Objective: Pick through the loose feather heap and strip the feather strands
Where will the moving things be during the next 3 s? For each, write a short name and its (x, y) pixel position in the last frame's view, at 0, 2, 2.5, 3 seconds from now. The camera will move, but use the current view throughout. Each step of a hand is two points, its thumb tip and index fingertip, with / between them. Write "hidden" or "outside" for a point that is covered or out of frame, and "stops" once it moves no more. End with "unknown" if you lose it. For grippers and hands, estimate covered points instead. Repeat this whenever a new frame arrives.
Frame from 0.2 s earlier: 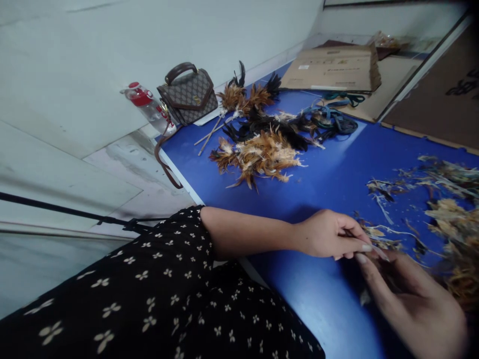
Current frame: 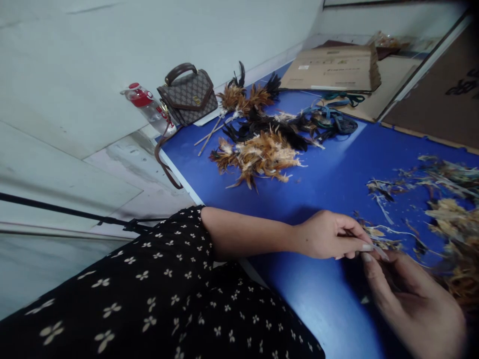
small bunch of brown feathers: (372, 253) (367, 285) (368, 278) (369, 281)
left hand: (378, 254)/(374, 248) (378, 291)/(367, 269) (379, 274)/(372, 257) (375, 280)/(365, 260)

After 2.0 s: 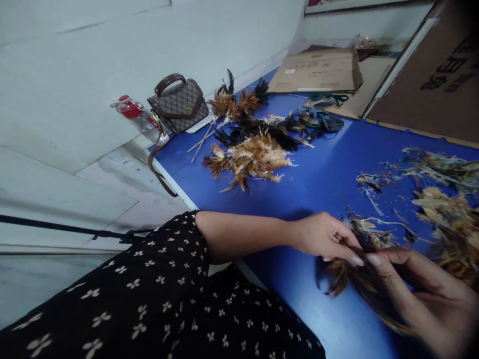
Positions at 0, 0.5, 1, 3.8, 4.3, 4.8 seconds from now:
small bunch of brown feathers: (359, 276) (360, 269) (361, 271) (354, 235) (362, 263) (343, 257)
left hand: (369, 280)/(359, 260) (368, 264)/(363, 248) (365, 270)/(357, 252) (358, 228)/(343, 223) (374, 263)/(361, 251) (377, 246)/(344, 237)

